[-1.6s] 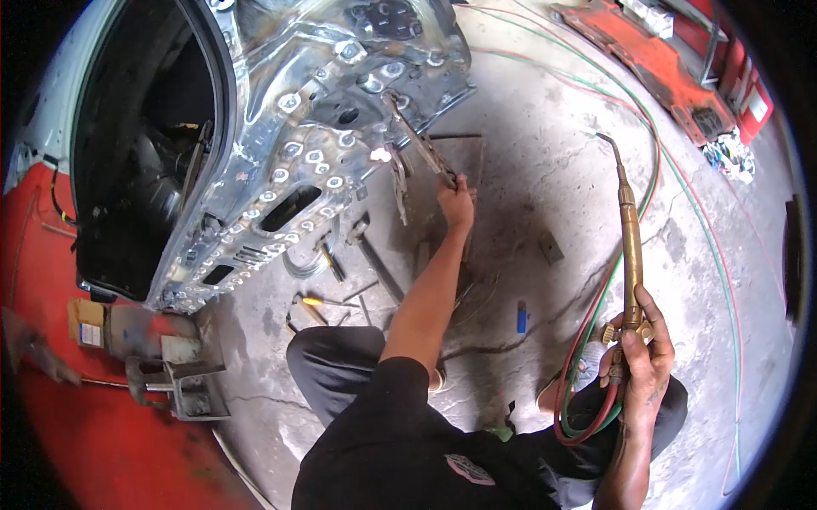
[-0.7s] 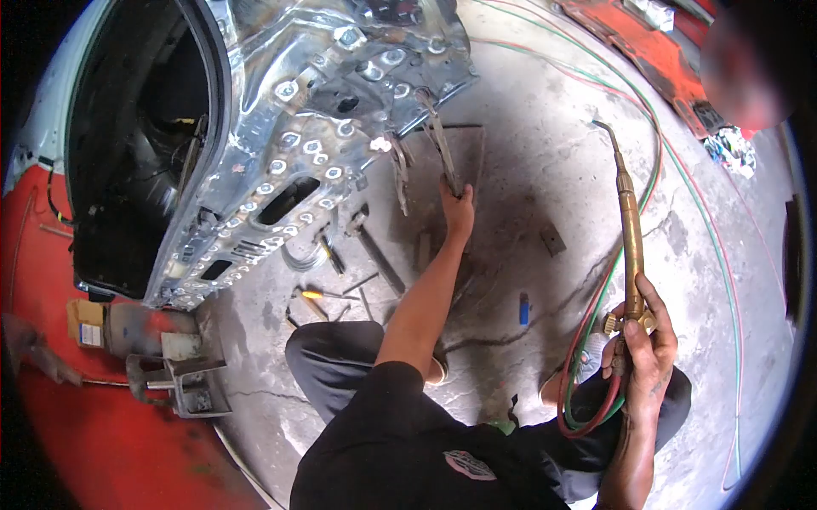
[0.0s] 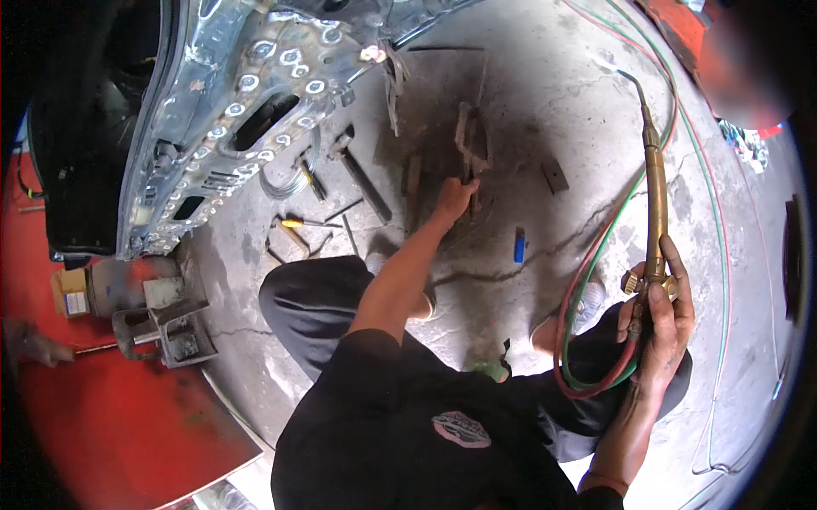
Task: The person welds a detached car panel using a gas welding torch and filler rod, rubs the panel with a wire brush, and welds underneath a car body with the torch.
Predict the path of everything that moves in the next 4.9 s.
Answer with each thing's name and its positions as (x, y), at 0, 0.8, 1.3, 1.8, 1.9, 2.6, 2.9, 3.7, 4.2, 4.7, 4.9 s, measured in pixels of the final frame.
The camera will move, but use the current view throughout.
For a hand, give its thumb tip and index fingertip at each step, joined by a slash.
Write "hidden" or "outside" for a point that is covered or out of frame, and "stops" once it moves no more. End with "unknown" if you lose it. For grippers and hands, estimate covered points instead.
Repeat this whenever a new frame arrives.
brass gas welding torch: (656, 198) (647, 184) (678, 209) (658, 192) (653, 189) (660, 195) (658, 197) (621, 179) (624, 182) (649, 217) (663, 217)
large locking C-clamp pliers: (471, 145) (437, 123) stops
small locking pliers: (392, 92) (392, 92) (393, 85) (395, 89) (395, 87) (389, 107) (370, 111) (416, 142) stops
long wire brush: (412, 189) (412, 189) (412, 189) (412, 189) (412, 189) (412, 189) (412, 189) (411, 189) (411, 189) (335, 144) (360, 75)
left hand: (478, 183)/(463, 196) (413, 139)/(392, 136) (401, 111)/(391, 117) (402, 111)/(396, 122) (403, 112)/(397, 124) (403, 129)/(393, 129) (390, 140)/(379, 145) (409, 155)/(401, 149) (413, 223)/(404, 217) (322, 172)/(307, 171) (347, 96)/(329, 86)
right hand: (657, 280)/(662, 240) (651, 275)/(654, 236) (669, 299)/(673, 254) (657, 285)/(660, 242) (651, 283)/(656, 240) (658, 290)/(661, 245) (655, 289)/(659, 246) (629, 257)/(634, 226) (630, 261)/(634, 228) (643, 305)/(651, 256) (651, 299)/(659, 254)

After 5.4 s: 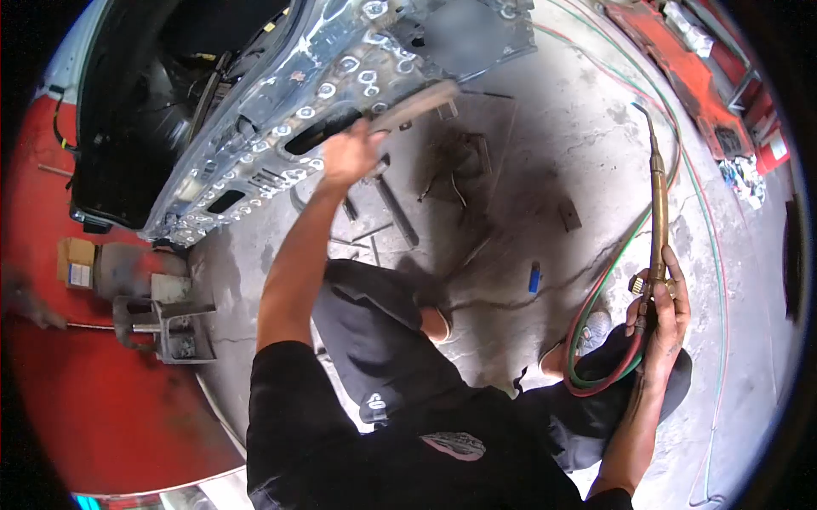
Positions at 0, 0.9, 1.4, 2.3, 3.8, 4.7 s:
brass gas welding torch: (659, 210) (648, 202) (656, 227) (644, 219) (646, 209) (712, 151)
long wire brush: (408, 110) (397, 110) (387, 155) (442, 126) hidden hidden
thin filler rod: (477, 251) (477, 251) (477, 251) (477, 251) (484, 243) (560, 247)
left hand: (374, 136)/(361, 128) (370, 140)/(355, 130) (372, 185)/(361, 180) (462, 147)/(458, 142) (472, 259)/(468, 249) (530, 265)/(531, 277)
right hand: (660, 280)/(664, 249) (649, 278)/(652, 243) (653, 292)/(660, 259) (641, 288)/(651, 256) (651, 267)/(652, 245) (705, 151)/(702, 164)

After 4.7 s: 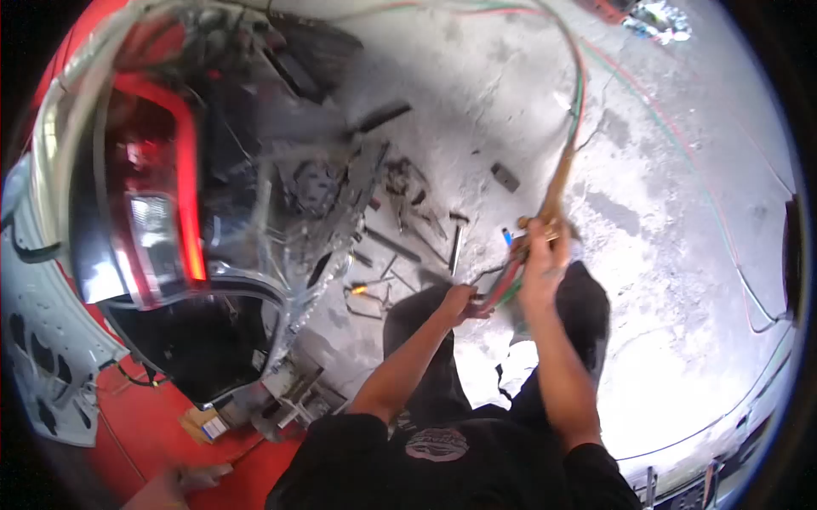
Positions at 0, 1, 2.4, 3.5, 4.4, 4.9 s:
brass gas welding torch: (555, 191) (429, 12) (334, 11) (347, 38) (362, 96) (367, 89)
thin filler rod: (485, 273) (453, 177) outside hidden hidden (479, 180)
left hand: (475, 288)/(481, 290) (452, 221)/(461, 216) outside outside (472, 164)/(468, 169) (473, 149)/(470, 148)
right hand: (535, 222)/(550, 204) (422, 46)/(443, 26) outside/(346, 1) (359, 18)/(354, 32) (369, 70)/(368, 89) (379, 68)/(381, 77)

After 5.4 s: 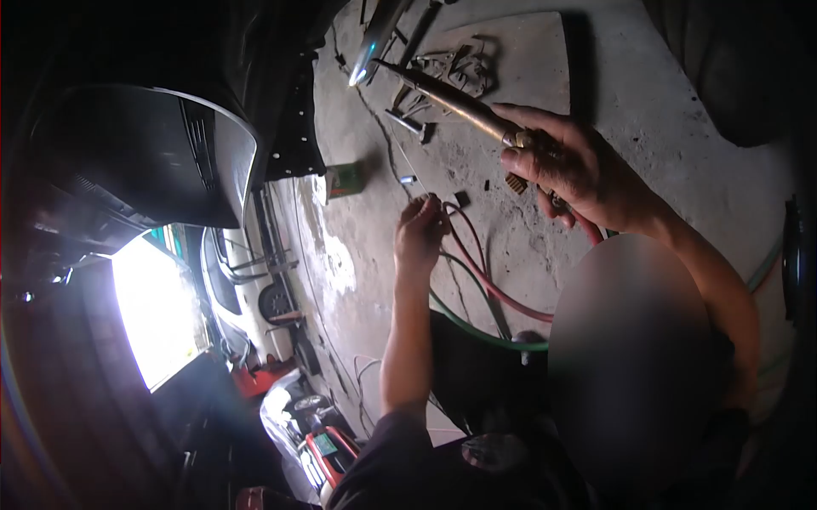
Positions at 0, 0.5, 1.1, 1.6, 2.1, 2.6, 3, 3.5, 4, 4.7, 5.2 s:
brass gas welding torch: (462, 103) (435, 96) (411, 94) (405, 86) stops
thin filler rod: (398, 176) (363, 124) (341, 116) (335, 108) (332, 109) (332, 106) (328, 106) (328, 110) (329, 106) (327, 108) (326, 113)
left hand: (431, 205)/(435, 199) (395, 179)/(397, 169) (374, 152)/(372, 146) (370, 151)/(366, 137) (363, 145)/(359, 133) (368, 145)/(365, 133) (364, 144)/(364, 135) (362, 146)/(366, 141) (363, 145)/(367, 141) (362, 142)/(361, 134) (357, 143)/(362, 145)
right hand: (508, 164)/(499, 121) (479, 150)/(465, 116) (464, 137)/(445, 108) (448, 120)/(432, 96) (446, 115)/(433, 94) (452, 119)/(433, 94) (454, 121)/(436, 91) (450, 120)/(431, 90) stops

